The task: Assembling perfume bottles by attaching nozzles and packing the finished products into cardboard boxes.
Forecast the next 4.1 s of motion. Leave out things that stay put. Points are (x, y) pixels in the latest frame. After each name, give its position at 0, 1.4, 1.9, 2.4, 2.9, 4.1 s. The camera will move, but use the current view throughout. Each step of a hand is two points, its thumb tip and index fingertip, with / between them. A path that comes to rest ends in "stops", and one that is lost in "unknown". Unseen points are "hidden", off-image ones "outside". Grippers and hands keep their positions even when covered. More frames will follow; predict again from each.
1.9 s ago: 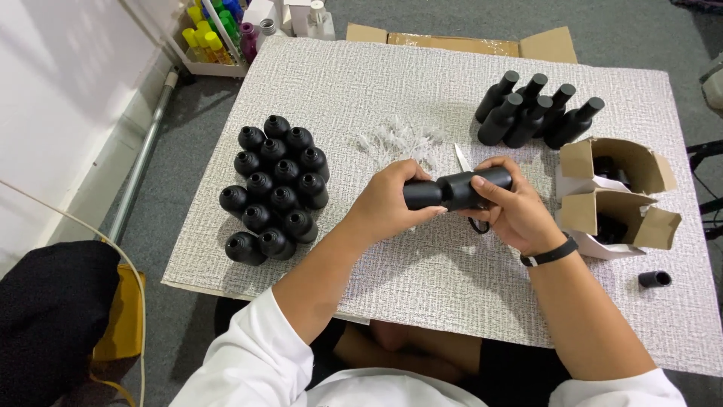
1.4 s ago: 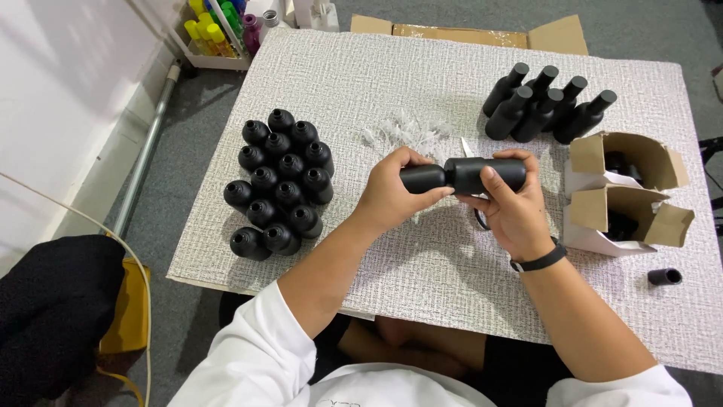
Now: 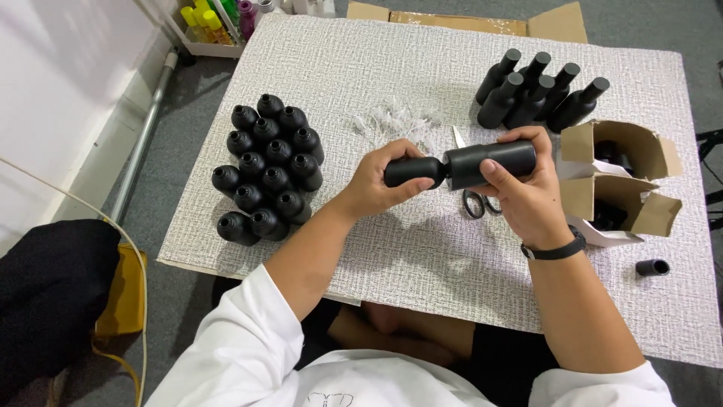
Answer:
black perfume bottle: (413, 172) (423, 177) (420, 169) (427, 178) (422, 164) (423, 167)
left hand: (427, 182)/(424, 164) (442, 191)/(436, 167) (433, 177)/(431, 165) (446, 192)/(437, 170) (437, 176)/(436, 149) (433, 178)/(429, 151)

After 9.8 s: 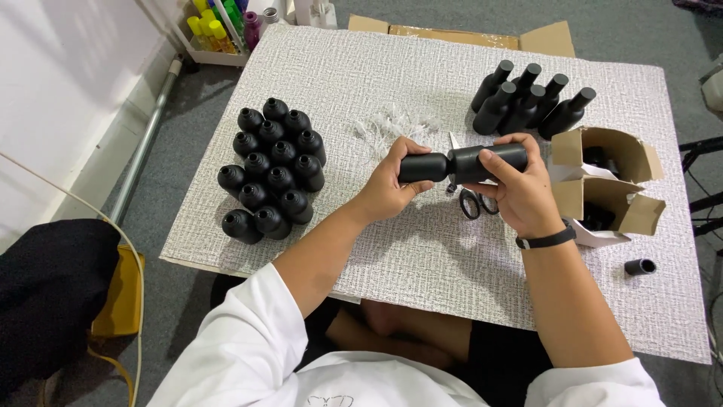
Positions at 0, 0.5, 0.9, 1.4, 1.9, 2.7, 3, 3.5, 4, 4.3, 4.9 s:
black perfume bottle: (424, 167) (423, 163) (422, 161) (417, 158) (411, 153) (394, 153) (389, 151) (391, 152) (415, 166) (419, 170) (416, 181)
black cylindrical pressing tool: (488, 162) (490, 159) (491, 158) (544, 129) (519, 134) stops
small black spray nozzle: (451, 189) (451, 189) (451, 189) (451, 189) (451, 189) (451, 189) (451, 189) (446, 174) (447, 169) (457, 165) (457, 162)
left hand: (436, 182)/(429, 152) (433, 177)/(424, 149) (435, 180)/(424, 149) (422, 177)/(413, 141) (413, 150)/(409, 135) (382, 139)/(405, 128) (375, 135)/(402, 134) (379, 135)/(400, 139) (411, 156)/(412, 134) (415, 160)/(415, 142) (420, 162)/(429, 155)
right hand: (488, 148)/(502, 142) (488, 146)/(509, 139) (491, 144)/(508, 136) (548, 137)/(593, 123) (502, 143)/(542, 109) (455, 163)/(455, 156) (437, 197)/(438, 182) (451, 176)/(449, 165) (453, 172)/(455, 163) (465, 160)/(463, 157) (468, 164)/(463, 150)

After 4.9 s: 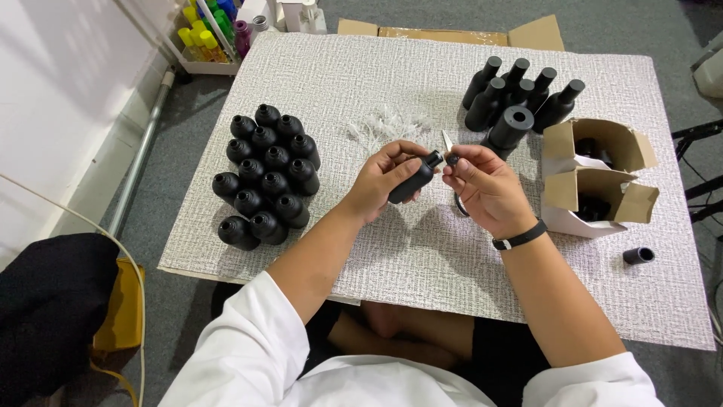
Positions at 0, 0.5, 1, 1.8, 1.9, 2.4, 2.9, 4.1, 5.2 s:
small black spray nozzle: (453, 159) (454, 160) (453, 163) (451, 164) (451, 164) (448, 163) (470, 153) (457, 160) (453, 165)
left hand: (416, 161)/(425, 154) (422, 165)/(429, 158) (423, 165)/(429, 159) (424, 168)/(429, 163) (425, 169)/(430, 163) (425, 168)/(429, 162) (417, 159)/(426, 157) (424, 171)/(437, 164) (426, 171)/(434, 167)
right hand: (463, 160)/(458, 147) (466, 159)/(457, 149) (466, 159)/(456, 152) (463, 158)/(453, 153) (463, 159)/(452, 154) (458, 157)/(450, 153) (484, 147)/(473, 139) (472, 160)/(463, 152) (462, 164)/(459, 158)

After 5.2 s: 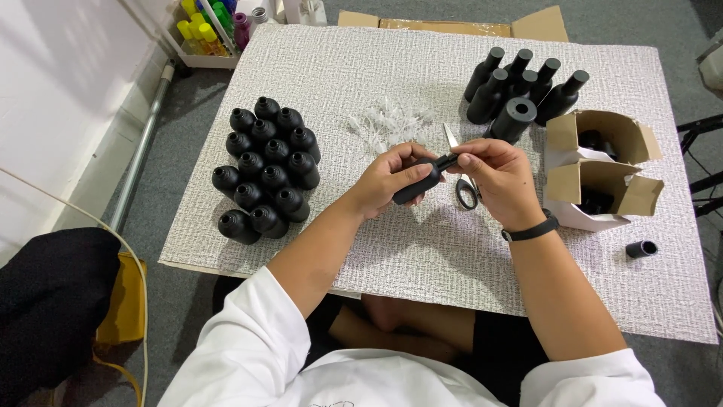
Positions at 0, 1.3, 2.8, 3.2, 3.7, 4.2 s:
black perfume bottle: (418, 182) (413, 160) (414, 158) (414, 160) (417, 161) (419, 163)
small black spray nozzle: (454, 158) (471, 154) (467, 156) (465, 157) (463, 171) (461, 176)
left hand: (427, 165)/(435, 160) (433, 181)/(418, 148) (435, 177)/(419, 143) (435, 178)/(419, 146) stops
right hand: (463, 157)/(460, 151) (482, 153)/(479, 143) (478, 156)/(474, 148) (472, 157)/(473, 150) (464, 174)/(470, 163) (464, 175)/(463, 169)

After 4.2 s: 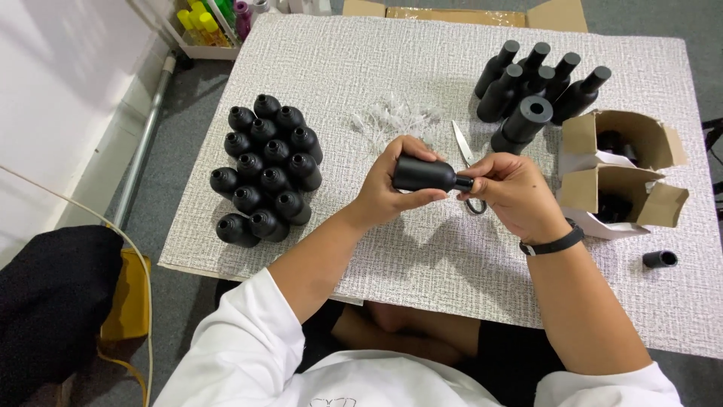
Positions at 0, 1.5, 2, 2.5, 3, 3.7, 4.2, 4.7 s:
black perfume bottle: (426, 175) (432, 97) (434, 92) (436, 96) (441, 97) (443, 91) (440, 93) (441, 104)
small black spray nozzle: (471, 184) (431, 53) (423, 54) (414, 63) (410, 67) (404, 69) (402, 72) (408, 80)
left hand: (445, 196)/(429, 162) (433, 76)/(424, 78) (415, 74)/(422, 68) (416, 72)/(419, 68) (416, 76)/(420, 69) (415, 81)/(416, 70) (412, 80)/(418, 70) (412, 89)/(418, 80)
right hand: (474, 183)/(473, 176) (422, 125)/(433, 102) (426, 116)/(447, 84) (437, 112)/(453, 83) (457, 106)/(456, 83) (443, 111)/(469, 78) (447, 109)/(467, 79) (470, 102)/(458, 93)

